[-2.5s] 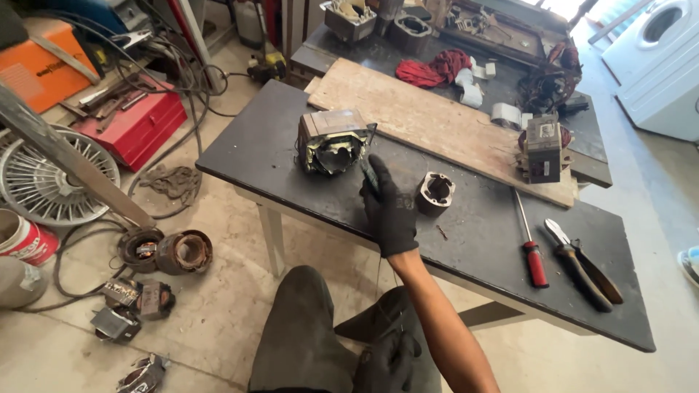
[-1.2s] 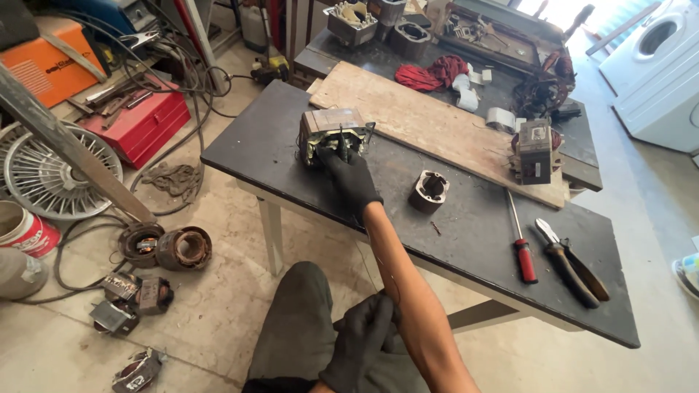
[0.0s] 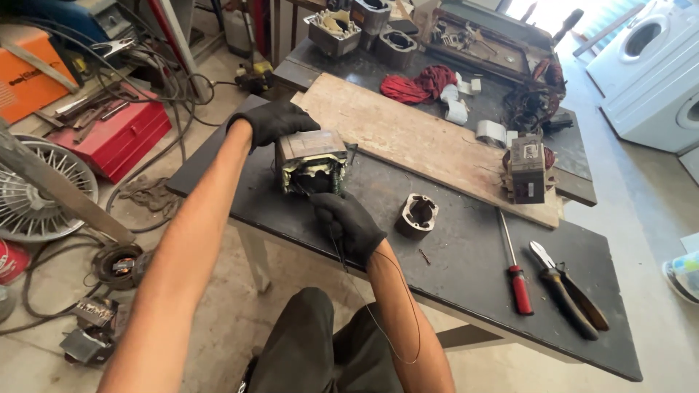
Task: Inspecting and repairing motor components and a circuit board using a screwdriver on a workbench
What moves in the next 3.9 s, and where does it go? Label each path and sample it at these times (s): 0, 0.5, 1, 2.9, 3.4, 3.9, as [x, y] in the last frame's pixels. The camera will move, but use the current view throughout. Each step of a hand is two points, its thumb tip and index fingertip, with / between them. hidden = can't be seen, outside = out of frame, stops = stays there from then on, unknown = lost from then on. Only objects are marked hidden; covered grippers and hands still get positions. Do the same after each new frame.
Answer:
green wire-wound shuttle stick: [336, 188] [338, 185] [384, 330] hidden hidden hidden
large motor stator with yellow insulation: [312, 162] [312, 156] [318, 166] [329, 183] [315, 193] [315, 193]
left hand: [320, 122]/[315, 124] [299, 144]/[305, 128] [302, 152]/[295, 137] [333, 163]/[308, 131] [420, 352]/[411, 324] outside
right hand: [311, 200]/[318, 202] [313, 195]/[317, 208] [360, 320]/[351, 299] unknown

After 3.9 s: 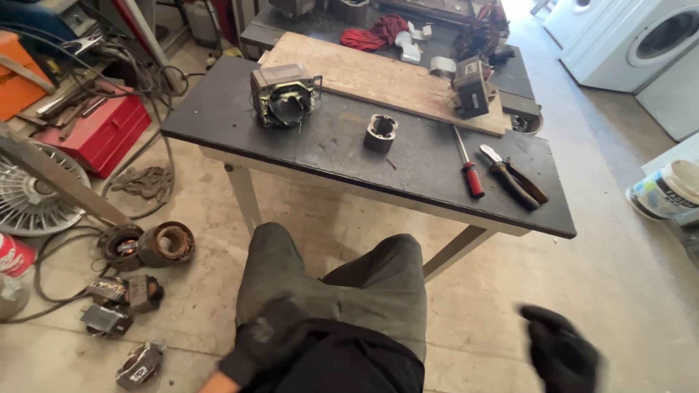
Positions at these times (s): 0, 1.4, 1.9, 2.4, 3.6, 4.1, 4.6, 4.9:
green wire-wound shuttle stick: hidden [346, 278] [339, 288] [332, 292] [330, 282] [330, 280] [334, 275] [332, 282]
left hand: [301, 333]/[305, 312] [344, 302]/[352, 291] [343, 307]/[356, 295] [334, 307]/[352, 296] [331, 297]/[345, 289] [334, 297]/[342, 284] [340, 297]/[347, 285] [332, 301]/[350, 294]
right hand: [530, 325]/[524, 311] [369, 322]/[356, 313] [387, 356]/[389, 349] [355, 319]/[352, 345] [343, 311]/[350, 340] [354, 320]/[344, 306] [363, 327]/[354, 311] [354, 316]/[346, 343]

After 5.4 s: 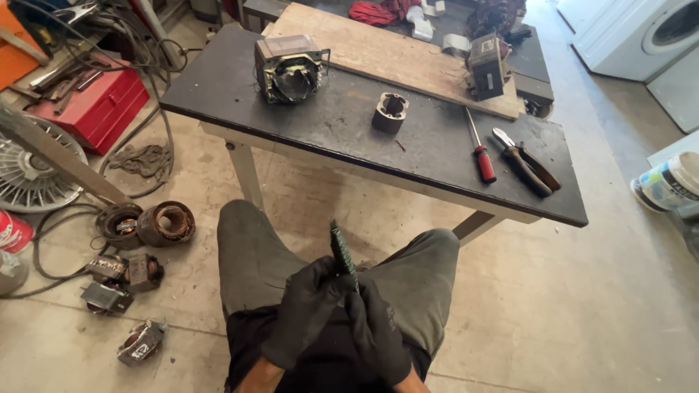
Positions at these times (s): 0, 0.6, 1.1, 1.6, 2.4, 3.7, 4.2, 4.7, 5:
green wire-wound shuttle stick: [345, 258] [343, 256] [346, 265] [346, 265] [345, 255] [341, 239] [346, 216] [351, 203] [352, 191]
left hand: [355, 277]/[353, 274] [356, 278]/[359, 270] [349, 282]/[360, 273] [348, 289]/[364, 282] [350, 275]/[351, 278] [349, 262]/[358, 248] [355, 239]/[360, 245] [359, 219]/[364, 226] [354, 204]/[361, 204]
right hand: [357, 299]/[347, 281] [357, 301]/[355, 280] [358, 288]/[360, 325] [359, 293]/[371, 324] [350, 292]/[348, 291] [352, 276]/[337, 287] [372, 241]/[374, 279] [372, 228]/[377, 253] [367, 227]/[356, 247]

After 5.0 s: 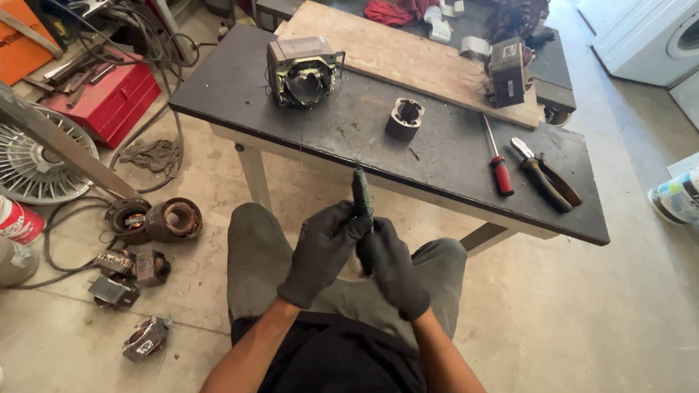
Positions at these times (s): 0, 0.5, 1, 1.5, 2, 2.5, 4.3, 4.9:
green wire-wound shuttle stick: [363, 200] [366, 176] [363, 151] [358, 130] [350, 121] [351, 114] [360, 74] [368, 72]
left hand: [365, 215]/[371, 214] [375, 192]/[381, 191] [365, 163]/[379, 166] [363, 146]/[373, 146] [361, 135]/[363, 142] [359, 128]/[361, 136] [360, 94]/[372, 99] [361, 77]/[364, 94]
right hand: [377, 238]/[365, 259] [380, 201]/[376, 229] [378, 173]/[383, 199] [374, 161]/[366, 181] [368, 154]/[358, 166] [369, 137]/[364, 162] [372, 113]/[372, 123] [374, 111]/[374, 133]

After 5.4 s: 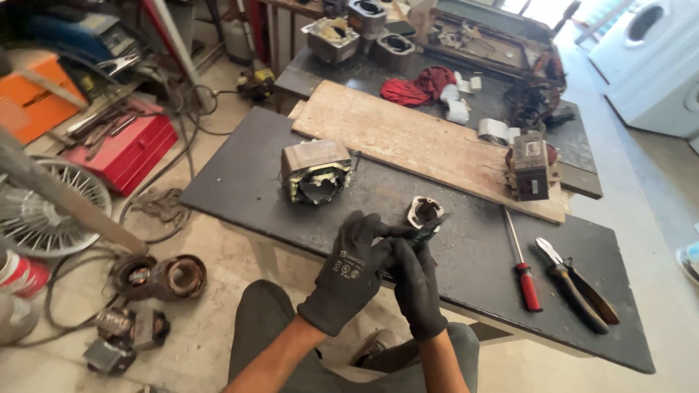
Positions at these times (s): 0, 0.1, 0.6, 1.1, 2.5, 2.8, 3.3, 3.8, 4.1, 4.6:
green wire-wound shuttle stick: [418, 234] [424, 239] [364, 193] [378, 249] [373, 202] [351, 185] [367, 167] [358, 187] [351, 189] [347, 197]
left hand: [383, 256]/[395, 244] [385, 262]/[393, 248] [338, 269]/[346, 260] [336, 222]/[328, 200] [297, 206]/[304, 195] [288, 145]/[290, 130] [307, 142]/[319, 131] [332, 135]/[331, 135] [329, 132]/[324, 133] [329, 133]/[330, 131]
right hand: [401, 243]/[393, 233] [402, 243]/[399, 242] [344, 198]/[350, 198] [355, 253]/[352, 251] [352, 207]/[356, 204] [334, 201]/[335, 207] [350, 179]/[350, 182] [334, 192]/[335, 195] [323, 191]/[326, 195] [330, 193]/[323, 191]

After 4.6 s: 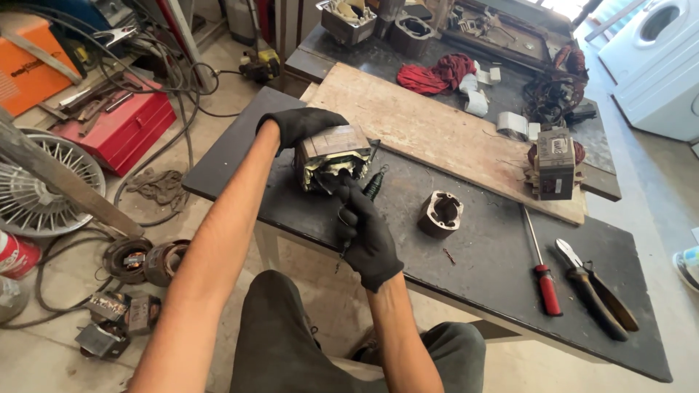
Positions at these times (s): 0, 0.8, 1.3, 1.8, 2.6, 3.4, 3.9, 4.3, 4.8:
green wire-wound shuttle stick: [369, 193] [399, 193] [373, 169] [375, 176] [369, 175] [372, 175] [371, 179] [410, 203] [393, 170]
left hand: [349, 122]/[347, 120] [351, 119]/[348, 124] [353, 120]/[342, 118] [352, 117]/[336, 113] [346, 115]/[339, 111] [347, 119]/[341, 128] [331, 118]/[340, 117] [329, 125]/[344, 122] [346, 117]/[342, 118]
right hand: [351, 189]/[343, 186] [371, 188]/[367, 190] [350, 172]/[353, 181] [344, 185]/[349, 201] [342, 183]/[347, 191] [340, 184]/[346, 189] [346, 187]/[352, 190] [383, 203]/[377, 194] [380, 166]/[378, 185]

